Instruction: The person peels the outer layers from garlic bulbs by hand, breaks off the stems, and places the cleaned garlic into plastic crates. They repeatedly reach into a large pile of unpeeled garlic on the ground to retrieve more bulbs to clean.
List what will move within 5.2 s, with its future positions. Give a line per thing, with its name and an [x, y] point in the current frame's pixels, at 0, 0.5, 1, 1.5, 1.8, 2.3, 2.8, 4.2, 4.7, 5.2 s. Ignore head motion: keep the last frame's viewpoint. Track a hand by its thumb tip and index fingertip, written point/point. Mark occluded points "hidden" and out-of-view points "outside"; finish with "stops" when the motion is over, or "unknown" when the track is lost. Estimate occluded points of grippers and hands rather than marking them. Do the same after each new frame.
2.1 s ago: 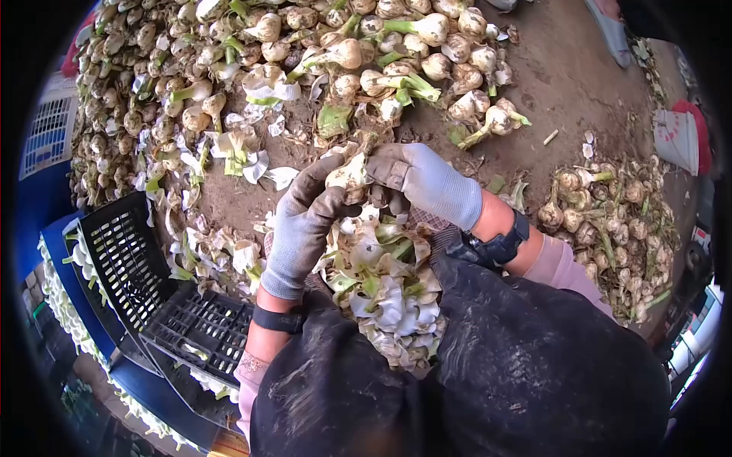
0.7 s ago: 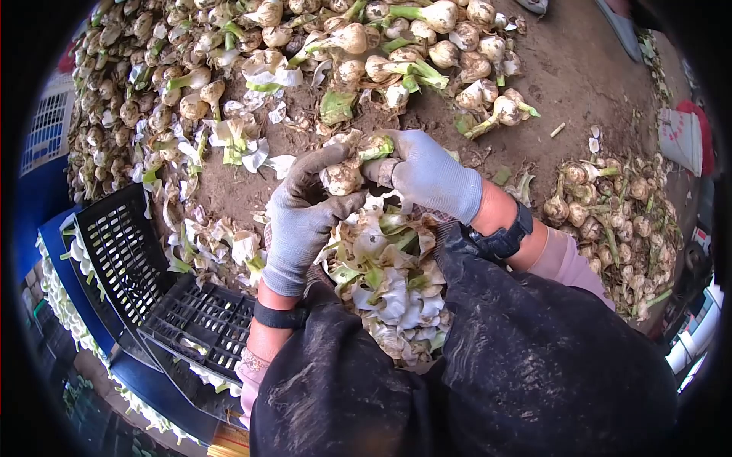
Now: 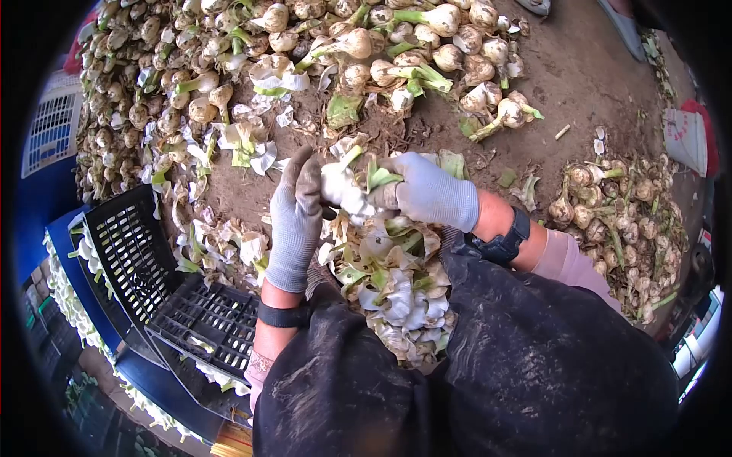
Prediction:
garlic bulb with short green stem: [337, 183] [308, 185] [296, 188] [290, 166] [236, 186] [158, 362] hidden hidden hidden hidden
garlic bulb with thick green stem: hidden hidden hidden hidden hidden hidden [281, 188] [320, 186] [140, 361] hidden
garlic bulb with long pale stem: [510, 113] [510, 113] [510, 113] [510, 113] [510, 113] [510, 113] [510, 113] [510, 113] [510, 113] [452, 126]
left hand: [312, 166]/[317, 156] [272, 173]/[300, 150] [306, 176]/[295, 167] [253, 179]/[268, 153] [210, 195]/[229, 174] [152, 374]/[146, 363] [311, 204]/[267, 147] [300, 186]/[293, 164] [156, 361]/[158, 310] [331, 208]/[295, 143]
right hand: [369, 197]/[360, 191] [405, 220]/[400, 208] [328, 167]/[338, 162] [393, 187]/[389, 183] [404, 150]/[402, 135] [429, 64]/[422, 51] [326, 142]/[305, 136] [337, 185]/[325, 181] [429, 219]/[428, 212] [420, 129]/[416, 123]

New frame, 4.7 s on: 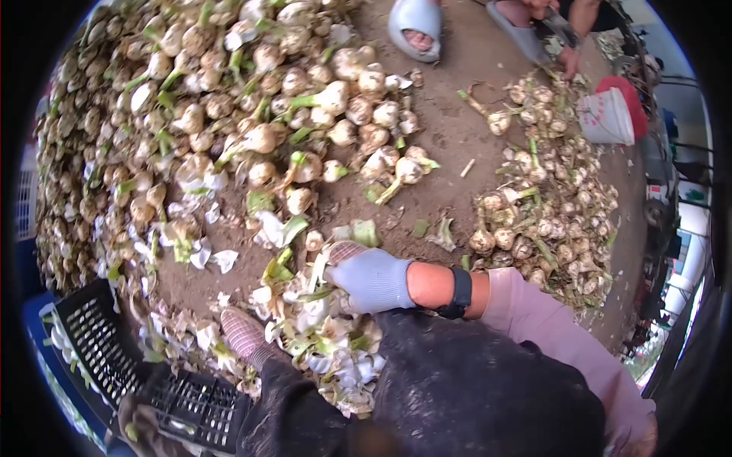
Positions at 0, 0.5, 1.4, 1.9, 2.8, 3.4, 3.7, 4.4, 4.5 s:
garlic bulb with long pale stem: [408, 170] [355, 198] [262, 251] [255, 256] [218, 321] hidden hidden hidden hidden
garlic bulb with ragged stem: [300, 200] [300, 200] [300, 200] [300, 200] [300, 200] [259, 261] [266, 272] [247, 269] [240, 270]
left hand: [150, 432]/[144, 392] [254, 300]/[219, 249] [238, 261]/[235, 232] [252, 267]/[226, 231] [164, 335]/[179, 318] [221, 326]/[208, 300] [249, 306]/[223, 276] [234, 290]/[216, 257] [204, 282]/[194, 260]
right hand: [346, 288]/[345, 281] [316, 217]/[314, 212] [265, 246]/[255, 234] [271, 262]/[261, 251] [291, 259]/[271, 252] [240, 319]/[201, 297] [230, 280]/[241, 279] [239, 274]/[236, 272] [244, 286]/[240, 282]

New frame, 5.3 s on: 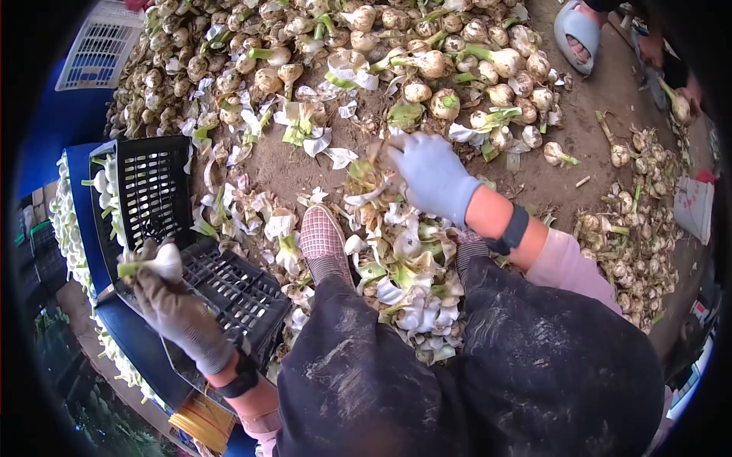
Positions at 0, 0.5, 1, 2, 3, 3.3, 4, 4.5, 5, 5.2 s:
large garlic bulb with thick stem: hidden [422, 102] [422, 102] [352, 181] [315, 159] [312, 183] [321, 193] [284, 186] [293, 170] [304, 163]
left hand: [142, 267]/[142, 248] [406, 340]/[403, 309] [353, 381]/[351, 373] [364, 194]/[337, 146] [330, 165]/[297, 132] [284, 182]/[318, 163] [292, 169]/[315, 168] [254, 173]/[290, 156] [256, 173]/[286, 156] [282, 168]/[288, 159]
right hand: [404, 176]/[393, 156] [422, 258]/[417, 253] [479, 127]/[487, 101] [352, 158]/[362, 175] [334, 159]/[328, 154] [335, 168]/[335, 167] [380, 161]/[392, 150] [319, 204]/[327, 171] [322, 185]/[312, 161] [326, 180]/[330, 160]

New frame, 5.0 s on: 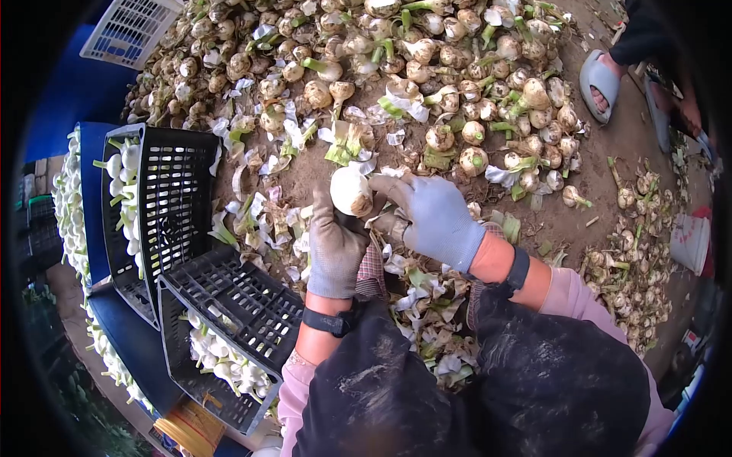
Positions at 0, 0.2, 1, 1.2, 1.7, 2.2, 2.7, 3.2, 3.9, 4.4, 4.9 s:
large garlic bulb with thick stem: [351, 191] [364, 186] [114, 175] hidden hidden hidden hidden hidden hidden hidden hidden
round garlic bulb with green stem: [474, 161] [474, 161] [474, 161] [474, 161] [458, 166] [414, 206] [407, 203] [412, 209] [390, 203] [372, 227] hidden
left hand: [314, 188]/[345, 175] [343, 187]/[347, 179] [151, 224]/[182, 166] [427, 225]/[422, 211] [432, 208]/[415, 171] [431, 227]/[409, 185] [427, 220]/[401, 177] [430, 226]/[410, 186] [373, 202]/[381, 192] [357, 208]/[382, 190] [322, 269]/[320, 236]
right hand: [387, 211]/[381, 186] [388, 206]/[392, 187] [408, 229]/[403, 215] [418, 207]/[401, 169] [470, 171]/[468, 158] [424, 193]/[416, 186] [425, 194]/[421, 207] [431, 192]/[428, 215] [420, 221]/[413, 212] [454, 204]/[452, 189] [426, 211]/[407, 196]

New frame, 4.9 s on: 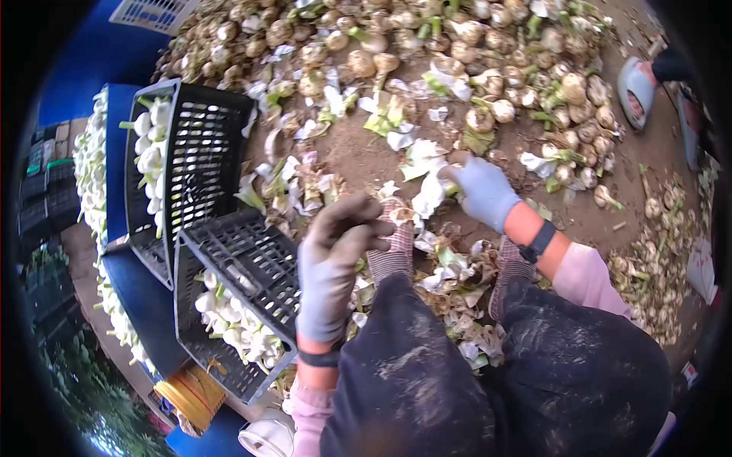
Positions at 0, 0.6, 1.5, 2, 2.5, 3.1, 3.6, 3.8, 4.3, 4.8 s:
garlic bulb with long green stem: hidden [441, 184] [440, 189] [401, 170] [412, 170] hidden hidden hidden hidden hidden
garlic bulb with leafy stem: hidden hidden hidden hidden hidden [446, 178] [437, 184] [431, 178] [428, 187] [399, 188]
left hand: [362, 227]/[360, 196] [456, 209]/[440, 158] [464, 190]/[450, 167] [381, 160]/[405, 157] [375, 159]/[401, 153] [454, 204]/[438, 151] [457, 203]/[438, 159] [428, 178]/[429, 150] [412, 159]/[401, 151] [366, 165]/[394, 155]
right hand: [464, 189]/[446, 171] [458, 169]/[453, 188] [464, 201]/[452, 193] [473, 278]/[458, 264] [487, 168]/[472, 157] [457, 163]/[454, 159] [459, 177]/[464, 193] [459, 186]/[468, 179] [450, 208]/[439, 201] [485, 216]/[489, 209]

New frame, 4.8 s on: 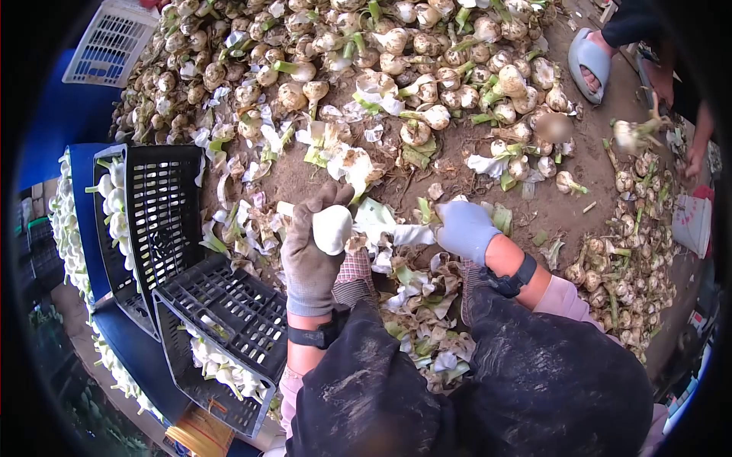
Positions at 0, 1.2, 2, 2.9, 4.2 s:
garlic bulb with yellowish stem: hidden [374, 211] [379, 204] [373, 221] [334, 214]
left hand: [295, 213]/[320, 197] [381, 213]/[356, 192] [384, 223]/[373, 187] [397, 234]/[364, 192] [300, 202]/[327, 193]
right hand: [434, 232]/[440, 222] [392, 207]/[382, 184] [403, 190]/[396, 207] [396, 219]/[391, 215] [378, 253]/[371, 245]

